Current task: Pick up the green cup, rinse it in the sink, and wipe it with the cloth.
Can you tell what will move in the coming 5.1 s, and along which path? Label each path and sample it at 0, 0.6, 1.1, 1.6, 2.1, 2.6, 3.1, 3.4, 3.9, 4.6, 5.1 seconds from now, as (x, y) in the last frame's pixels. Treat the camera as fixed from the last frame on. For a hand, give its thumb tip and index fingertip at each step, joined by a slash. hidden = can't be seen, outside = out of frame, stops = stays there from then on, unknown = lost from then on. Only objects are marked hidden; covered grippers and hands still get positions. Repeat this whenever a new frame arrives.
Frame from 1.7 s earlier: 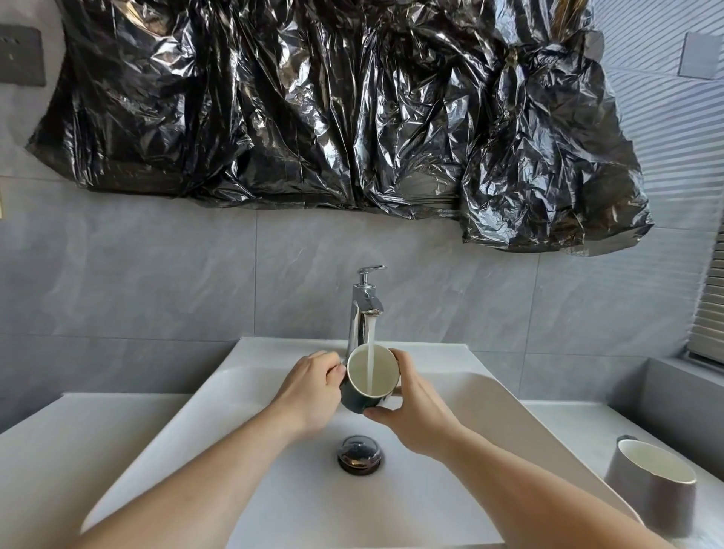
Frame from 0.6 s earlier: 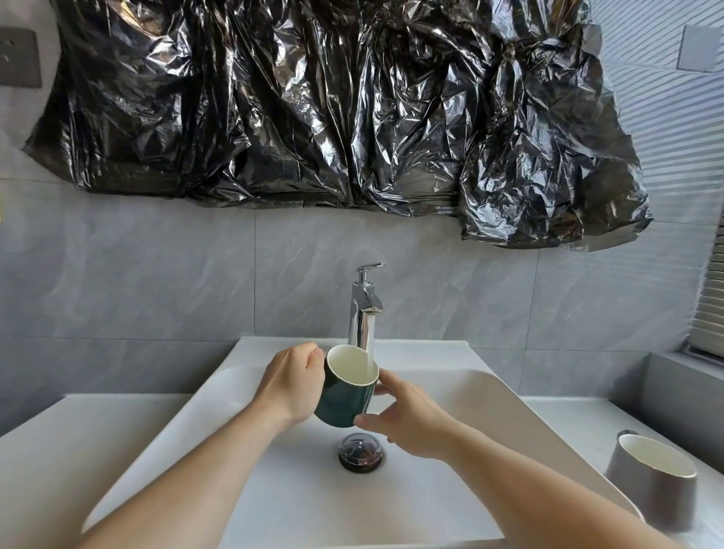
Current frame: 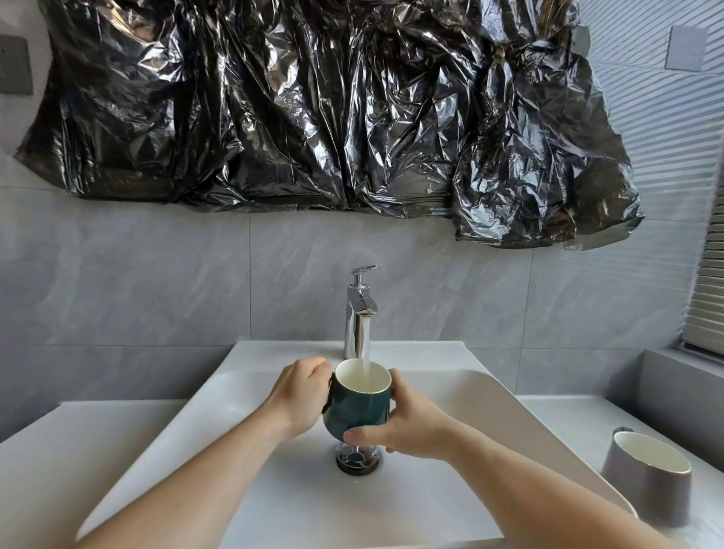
green mug: (359, 400) (378, 402) (382, 390) (373, 378) (359, 379) (367, 376) (369, 384) (371, 382) (370, 381) (365, 384) (360, 380)
left hand: (322, 365)/(318, 384) (340, 375)/(339, 397) (342, 371)/(351, 400) (335, 361)/(339, 387) (322, 357)/(327, 383) (325, 364)/(331, 382) (335, 384)/(336, 420) (346, 388)/(345, 393) (350, 371)/(354, 388) (342, 375)/(354, 378) (343, 362)/(353, 380)
right hand: (346, 439)/(367, 391) (374, 436)/(387, 390) (389, 419)/(389, 380) (383, 412)/(386, 362) (349, 417)/(368, 376) (359, 395)/(378, 380) (368, 390)/(386, 378) (374, 378)/(384, 373) (380, 360)/(374, 369) (372, 363)/(367, 390) (362, 383)/(365, 361)

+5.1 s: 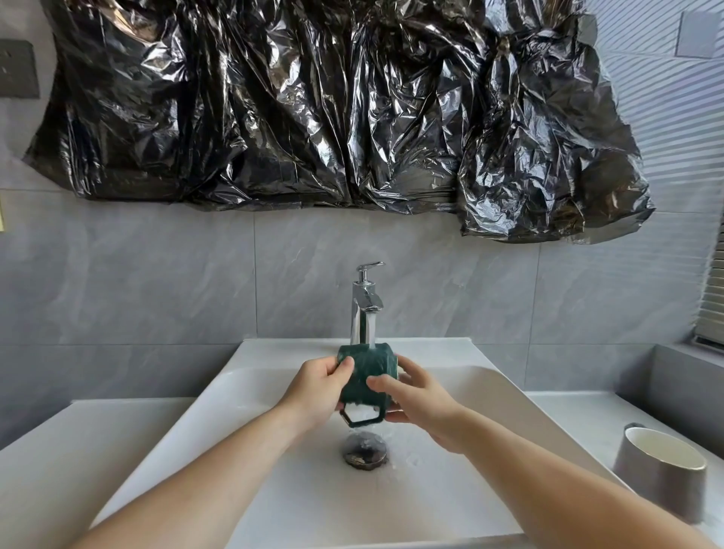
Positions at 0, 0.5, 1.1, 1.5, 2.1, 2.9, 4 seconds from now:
left hand: (349, 359)/(359, 377) (354, 366)/(366, 364) (352, 358)/(363, 367) (353, 360)/(368, 359) (350, 357)/(358, 368) (354, 355)/(346, 380) (335, 355)/(353, 376)
right hand: (368, 380)/(371, 358) (380, 353)/(369, 380) (362, 393)/(382, 354) (374, 357)/(366, 374) (372, 407)/(389, 351) (378, 417)/(385, 354) (363, 399)/(375, 339)

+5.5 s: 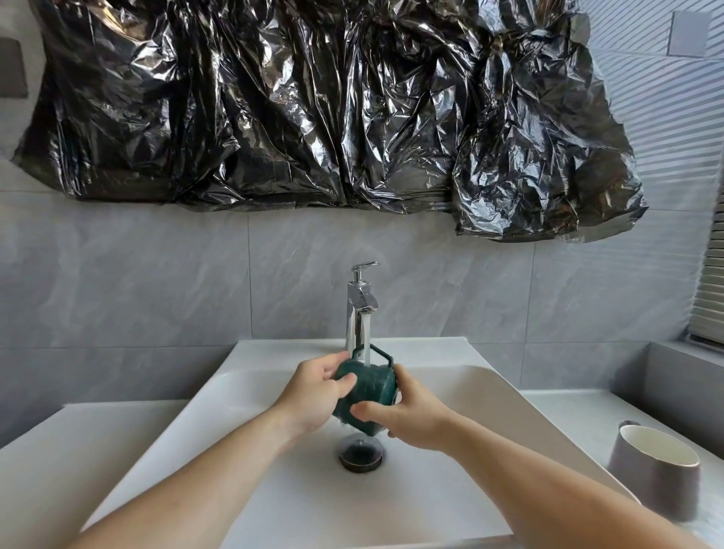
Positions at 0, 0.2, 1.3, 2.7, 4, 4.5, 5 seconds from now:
green mug: (365, 393) (368, 383) (377, 391) (414, 402) (454, 408) (444, 408) (376, 443)
left hand: (348, 377)/(350, 353) (352, 370)/(365, 354) (361, 384)/(364, 378) (294, 503)/(276, 526) (299, 519)/(263, 526) (315, 503)/(307, 459) (390, 508)/(392, 401)
right hand: (354, 408)/(368, 379) (352, 398)/(371, 377) (400, 356)/(404, 389) (438, 368)/(451, 413) (472, 428)/(485, 423) (473, 397)/(504, 437) (435, 411)/(387, 428)

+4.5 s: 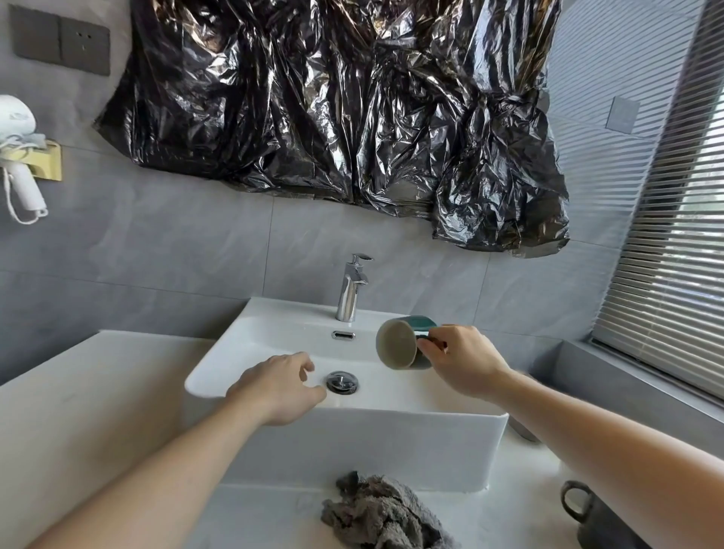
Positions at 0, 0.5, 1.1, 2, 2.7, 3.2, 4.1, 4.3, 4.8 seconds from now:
green mug: (405, 343) (369, 342) (316, 360) (335, 337) (331, 335) (344, 331) (328, 330) (342, 333) (350, 338)
gray cloth: (385, 516) (385, 516) (370, 511) (369, 344) (363, 344) (366, 350) (350, 348) (363, 358) (367, 364)
left hand: (322, 387)/(315, 370) (375, 365)/(379, 324) (342, 358)/(327, 341) (350, 308)/(333, 319) (346, 307)/(329, 319) (341, 307)/(348, 315) (342, 304)/(334, 313) (351, 310)/(341, 315) (348, 312)/(352, 316)
right hand: (423, 338)/(437, 361) (401, 329)/(374, 340) outside/(374, 463) (370, 329)/(361, 310) (362, 326)/(362, 321) (374, 325)/(373, 322) (355, 327)/(352, 297) (372, 323)/(354, 320) (379, 327)/(367, 320)

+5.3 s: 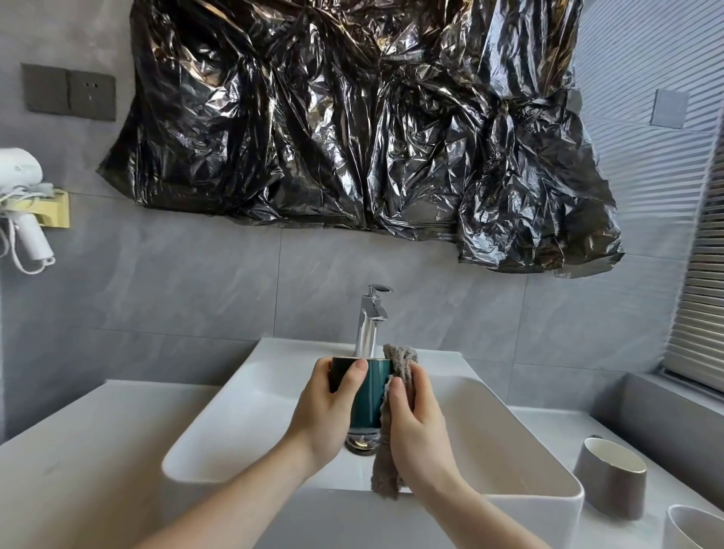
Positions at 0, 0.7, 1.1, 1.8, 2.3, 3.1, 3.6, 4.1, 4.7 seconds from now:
green mug: (362, 392) (376, 394) (366, 401) (341, 392) (329, 379) (355, 364) (363, 354) (363, 367) (339, 353)
gray cloth: (391, 413) (409, 429) (401, 423) (366, 408) (348, 402) (357, 408) (362, 391) (350, 440) (387, 355)
left hand: (368, 353)/(358, 369) (376, 366)/(369, 367) (336, 340)/(340, 393) (302, 358)/(303, 391) (303, 364)/(305, 394) (329, 353)/(328, 388) (342, 359)/(337, 387) (331, 359)/(317, 382) (305, 355)/(326, 358)
right hand: (394, 378)/(383, 382) (413, 372)/(388, 372) (408, 372)/(379, 374) (371, 404)/(349, 374) (355, 422)/(345, 359) (371, 396)/(371, 363) (345, 417)/(344, 378) (382, 411)/(358, 400) (376, 373)/(360, 351)

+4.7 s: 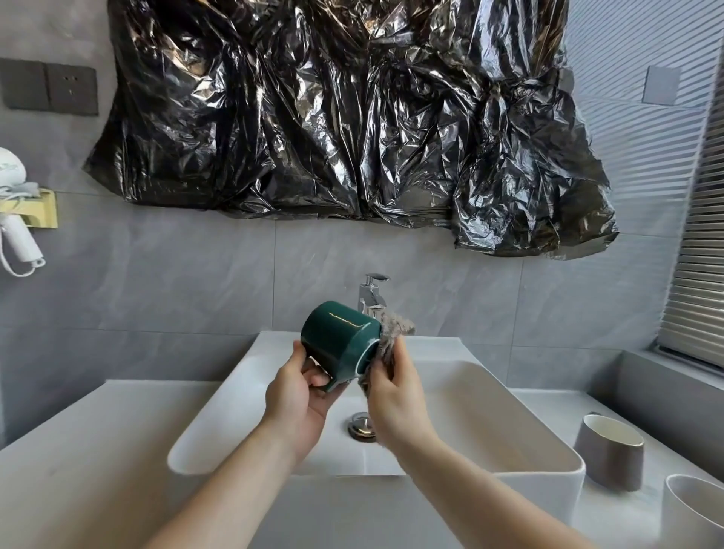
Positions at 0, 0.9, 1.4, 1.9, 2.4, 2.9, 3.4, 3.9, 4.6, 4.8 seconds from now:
green mug: (339, 342) (364, 350) (382, 347) (382, 357) (389, 382) (393, 388) (386, 387) (391, 383) (374, 377) (378, 369)
gray cloth: (388, 342) (386, 404) (418, 401) (403, 434) (422, 447) (424, 444) (407, 433) (444, 443) (387, 419) (415, 435)
left hand: (305, 345)/(327, 348) (324, 339)/(331, 379) (364, 361)/(379, 379) (377, 374)/(376, 398) (370, 372)/(354, 393) (381, 381)/(364, 400) (375, 376)/(356, 397) (372, 371)/(354, 395) (359, 364)/(353, 390) (357, 363)/(341, 388)
right hand: (377, 361)/(361, 339) (400, 409)/(377, 368) (431, 370)/(417, 335) (398, 359)/(402, 370) (401, 390)/(378, 402) (418, 396)/(415, 401) (391, 381)/(398, 402) (427, 386)/(395, 373) (377, 352)/(366, 355) (389, 374)/(381, 368)

